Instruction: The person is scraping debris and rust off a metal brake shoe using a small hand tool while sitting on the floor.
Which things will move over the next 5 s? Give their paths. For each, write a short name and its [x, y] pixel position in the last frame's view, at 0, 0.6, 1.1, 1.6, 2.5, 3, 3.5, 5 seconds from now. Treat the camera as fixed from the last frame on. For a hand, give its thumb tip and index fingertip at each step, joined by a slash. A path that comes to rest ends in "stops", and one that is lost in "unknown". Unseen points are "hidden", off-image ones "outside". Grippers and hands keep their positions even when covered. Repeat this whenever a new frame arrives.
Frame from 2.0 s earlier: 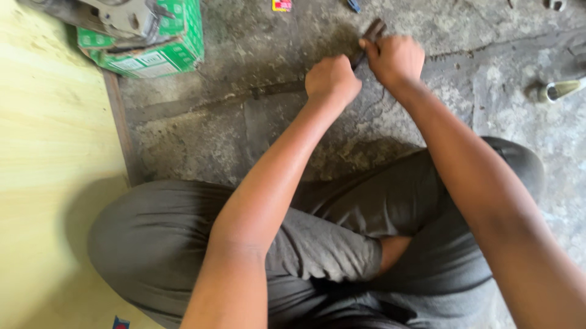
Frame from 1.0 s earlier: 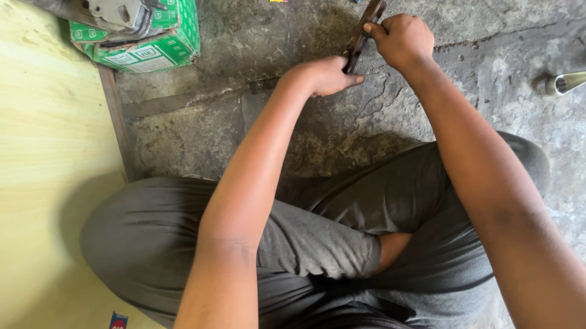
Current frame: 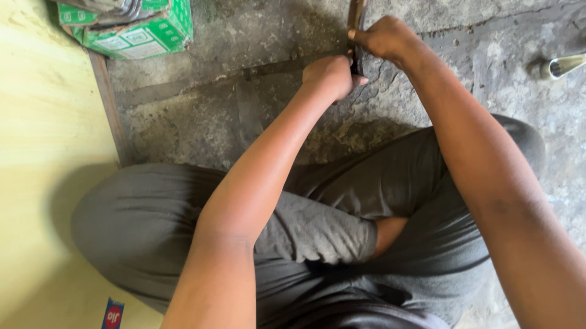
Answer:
curved metal brake shoe: [355, 38] [364, 44] [360, 42] [364, 42] [374, 33] [376, 23] [368, 33] [362, 41]
small dark scraping tool: hidden [379, 13] hidden hidden outside outside [376, 14] [367, 61]
left hand: [365, 80]/[346, 80] [360, 79]/[347, 81] [355, 76]/[341, 80] [358, 74]/[342, 74] [357, 76]/[347, 75] [359, 69]/[350, 72] [357, 69]/[346, 75] [351, 58]/[341, 58]
right hand: [350, 37]/[370, 53] [361, 24]/[381, 28] [363, 25]/[381, 33] [357, 37]/[373, 43] outside outside [375, 11]/[390, 2] [361, 58]/[371, 62]

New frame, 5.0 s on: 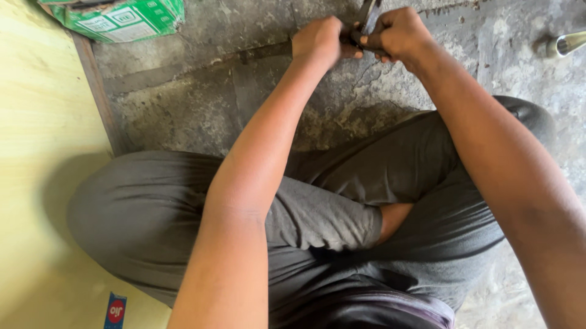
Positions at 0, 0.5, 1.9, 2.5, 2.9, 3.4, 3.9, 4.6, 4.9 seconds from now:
curved metal brake shoe: [363, 22] [365, 24] [333, 56] [316, 71] [322, 53] [368, 51] [370, 45] [367, 28] [369, 20]
small dark scraping tool: [368, 43] [372, 44] [423, 37] [365, 31] [390, 14] outside [407, 5] [389, 19] [385, 28]
left hand: [352, 40]/[341, 40] [358, 58]/[343, 37] [314, 42]/[317, 40] [276, 20]/[300, 22] outside [339, 36]/[340, 35] [360, 72]/[349, 50] [365, 58]/[352, 41] [361, 52]/[355, 27]
right hand: [362, 39]/[373, 44] [361, 39]/[369, 46] [420, 33]/[435, 37] [374, 38]/[366, 30] outside/[367, 21] outside/[401, 7] outside [368, 22]/[385, 25] [366, 18]/[387, 21]

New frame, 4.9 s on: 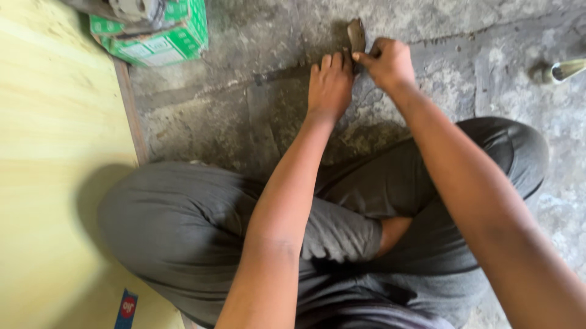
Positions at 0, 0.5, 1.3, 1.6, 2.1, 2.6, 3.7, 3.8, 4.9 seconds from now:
curved metal brake shoe: [356, 48] [350, 50] [353, 47] [354, 43] [354, 49] [351, 49] [355, 51] [350, 48] [349, 59]
small dark scraping tool: [372, 55] [373, 32] [369, 51] [370, 44] [368, 47] hidden hidden hidden hidden
left hand: [350, 75]/[344, 54] [347, 74]/[343, 63] [345, 70]/[343, 64] [345, 69]/[345, 60] [343, 74]/[346, 67] [342, 80]/[344, 71] [342, 77]/[342, 71] [342, 77]/[342, 73] [338, 81]/[341, 69]
right hand: [355, 46]/[373, 49] [359, 34]/[374, 43] [357, 43]/[372, 52] [360, 42]/[371, 48] [356, 37]/[370, 47] [358, 51]/[372, 30] [355, 41]/[361, 13] [357, 40]/[362, 12] [356, 42]/[361, 27]

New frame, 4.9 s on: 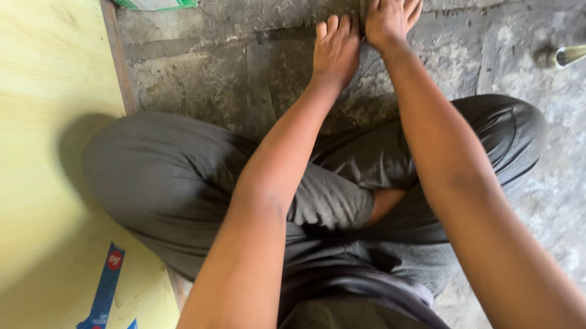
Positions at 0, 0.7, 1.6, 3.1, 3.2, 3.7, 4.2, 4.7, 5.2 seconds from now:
curved metal brake shoe: [362, 18] [371, 11] [362, 14] [368, 10] [363, 13] [365, 7] outside [366, 25] [367, 45]
small dark scraping tool: hidden hidden hidden hidden hidden hidden hidden [385, 14] [443, 26]
left hand: [347, 42]/[352, 29] [352, 44]/[353, 34] [350, 46]/[352, 37] [353, 42]/[357, 11] [356, 42]/[356, 8] [363, 50]/[350, 6] [376, 51]/[353, 2] [370, 67]/[354, 18] [344, 69]/[345, 63]
right hand: [372, 0]/outside [371, 7]/outside outside [369, 9]/outside [373, 0]/outside [366, 6]/outside outside [377, 18]/[387, 10] [444, 26]/[442, 21]

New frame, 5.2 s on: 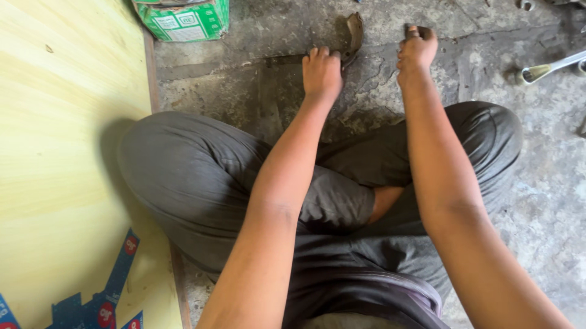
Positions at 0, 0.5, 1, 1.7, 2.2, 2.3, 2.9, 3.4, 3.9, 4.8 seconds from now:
curved metal brake shoe: [353, 46] [344, 40] [344, 34] [345, 34] [343, 36] [344, 39] [341, 34] stops
small dark scraping tool: [414, 32] [380, 30] [362, 41] [359, 47] [359, 46] [359, 39] [362, 37] [355, 52] [360, 36] hidden
left hand: [335, 66]/[336, 62] [353, 68]/[336, 55] [351, 60]/[337, 51] [343, 61]/[335, 56] [346, 64]/[333, 61] [347, 65]/[332, 59] [346, 60]/[331, 56] [343, 62]/[331, 53] [336, 64]/[331, 56] [342, 51]/[334, 53]
right hand: [415, 31]/[413, 28] [373, 30]/[379, 26] [348, 41]/[360, 44] [347, 44]/[356, 52] [346, 44]/[357, 55] [347, 41]/[357, 51] [349, 39]/[359, 49] [345, 43]/[353, 48] [349, 38]/[358, 47] [342, 40]/[353, 49]

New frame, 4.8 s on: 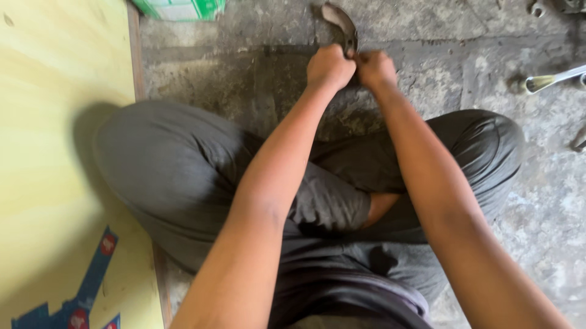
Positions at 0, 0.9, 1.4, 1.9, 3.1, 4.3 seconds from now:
left hand: [351, 58]/[342, 58] [351, 60]/[345, 61] [352, 60]/[346, 61] [350, 60]/[346, 60] [342, 63]/[346, 64] [344, 69]/[345, 70]

